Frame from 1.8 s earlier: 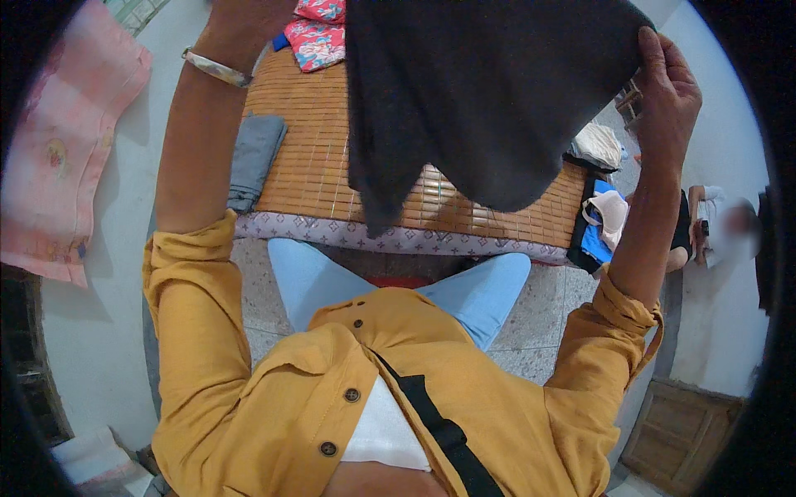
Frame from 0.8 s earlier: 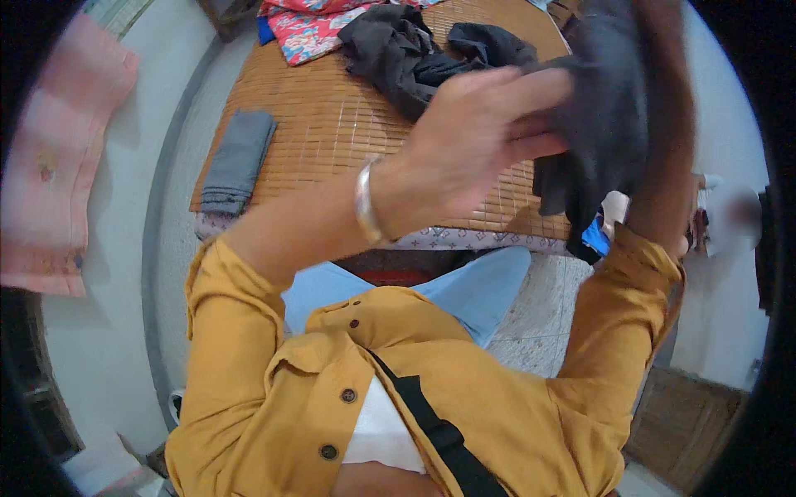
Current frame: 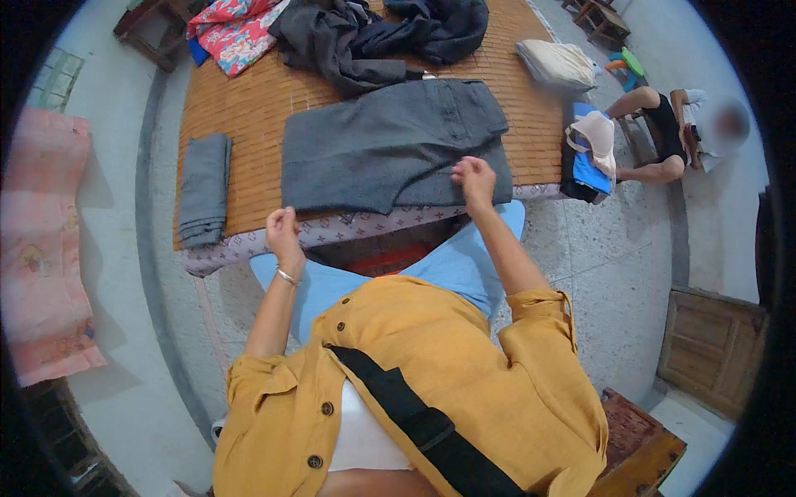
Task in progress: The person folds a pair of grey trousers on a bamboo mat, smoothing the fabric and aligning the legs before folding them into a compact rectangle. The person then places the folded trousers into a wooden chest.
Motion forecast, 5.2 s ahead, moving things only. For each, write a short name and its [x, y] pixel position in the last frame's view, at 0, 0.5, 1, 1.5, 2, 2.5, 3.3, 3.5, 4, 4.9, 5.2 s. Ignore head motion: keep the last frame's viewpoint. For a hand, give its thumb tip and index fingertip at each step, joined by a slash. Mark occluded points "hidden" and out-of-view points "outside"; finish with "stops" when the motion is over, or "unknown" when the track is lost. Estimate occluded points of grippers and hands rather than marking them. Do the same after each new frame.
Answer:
dark grey trousers: [396, 144] [392, 144] [395, 140] [398, 122] [393, 170] [390, 166] [392, 168] [388, 166] [378, 159] stops
left hand: [289, 210]/[289, 209] [350, 203]/[352, 208] [394, 215]/[387, 206] [394, 207]/[387, 185] [362, 229]/[349, 208] [349, 193]/[337, 174] [331, 188]/[320, 176] [324, 191]/[313, 181] [313, 183]/[306, 176] [305, 181]/[302, 176] [303, 182]/[301, 178]
right hand: [462, 160]/[460, 160] [476, 115]/[474, 113] [454, 89]/[459, 80] [453, 86]/[464, 71] [510, 177]/[492, 169] [479, 153]/[482, 148] [480, 143]/[486, 140] [473, 128]/[477, 118] [467, 134]/[477, 132] [459, 127]/[460, 113] [463, 138]/[469, 135]

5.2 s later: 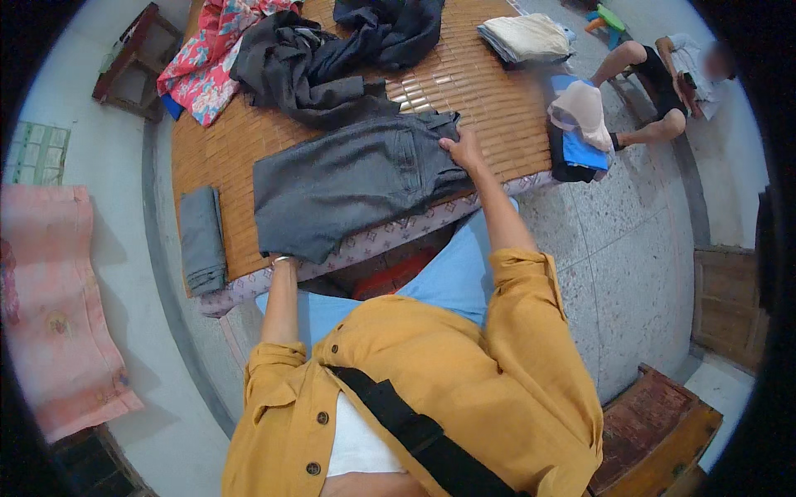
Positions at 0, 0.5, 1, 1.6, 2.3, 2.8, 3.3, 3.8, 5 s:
dark grey trousers: [357, 180] [357, 180] [345, 184] [354, 179] [349, 180] [347, 183] [302, 189] [321, 189] [394, 93]
left hand: [293, 217]/[291, 213] [291, 217]/[292, 213] [369, 208]/[361, 193] [380, 172]/[370, 166] [362, 173]/[368, 173] [308, 164]/[312, 168] [251, 175]/[245, 175] [339, 170]/[333, 158] [262, 218]/[272, 207]
right hand: [442, 141]/[449, 136] [443, 142]/[458, 133] [383, 160]/[397, 150] [396, 166]/[396, 164] [367, 195]/[368, 164] [445, 157]/[467, 147] [376, 149]/[388, 107] [363, 190]/[347, 134] [447, 9]/outside

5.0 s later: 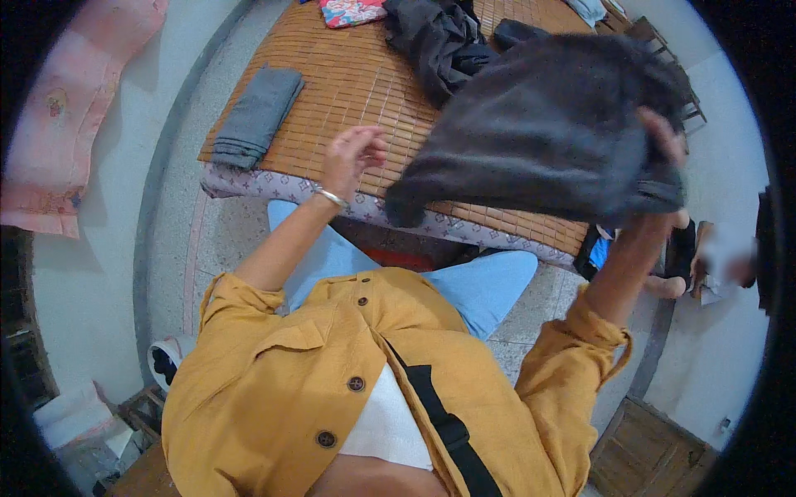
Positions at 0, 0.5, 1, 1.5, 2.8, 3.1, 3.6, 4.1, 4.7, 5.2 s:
dark grey trousers: [553, 130] [592, 89] [436, 148] [444, 169] [442, 170] [432, 163] [381, 141] [382, 145] [394, 156] [386, 135]
left hand: [368, 132]/[379, 131] [375, 171]/[383, 172] [279, 155]/[290, 157] [423, 163]/[423, 136] [407, 209]/[413, 171] [386, 211]/[412, 180] [387, 166]/[400, 144] [379, 233]/[394, 193] [385, 220]/[407, 194] [385, 170]/[384, 174]
right hand: [631, 119]/[630, 98] [663, 9]/outside [558, 165]/[557, 156] [465, 163]/[484, 140] [525, 190]/[545, 197] [514, 190]/[531, 190] [430, 205]/[439, 213] [436, 164]/[448, 141] [459, 184]/[453, 172] [463, 144]/[444, 144]

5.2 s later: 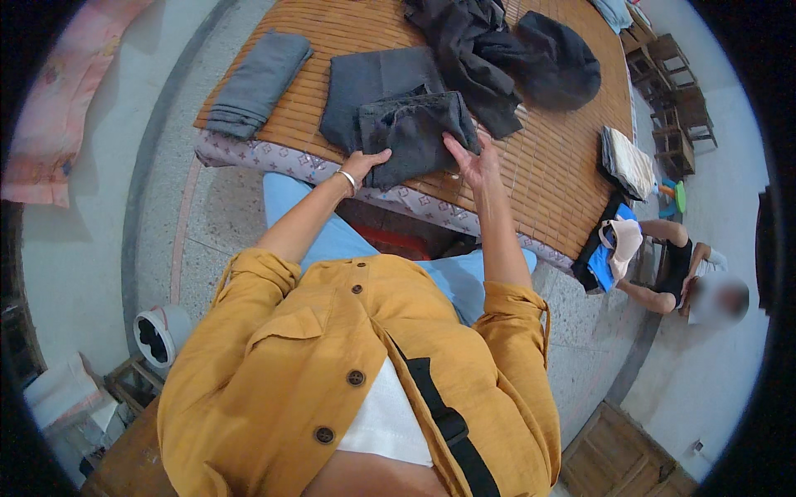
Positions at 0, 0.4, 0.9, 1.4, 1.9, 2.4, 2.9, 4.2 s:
dark grey trousers: [396, 114] [395, 114] [394, 115] [396, 115] [394, 119] [397, 147] [408, 127] [411, 135]
left hand: [391, 150]/[389, 154] [383, 176]/[376, 169] [396, 168]/[382, 149] [412, 178]/[415, 144] [357, 194]/[390, 147] [353, 208]/[375, 178] [382, 106]/[375, 105] [381, 103]/[373, 106]
right hand: [475, 133]/[456, 131] [444, 141]/[457, 119] [415, 157]/[428, 127] [412, 159]/[420, 128] [450, 170]/[431, 137] [459, 204]/[440, 175] [468, 111]/[465, 113] [460, 140]/[445, 144]

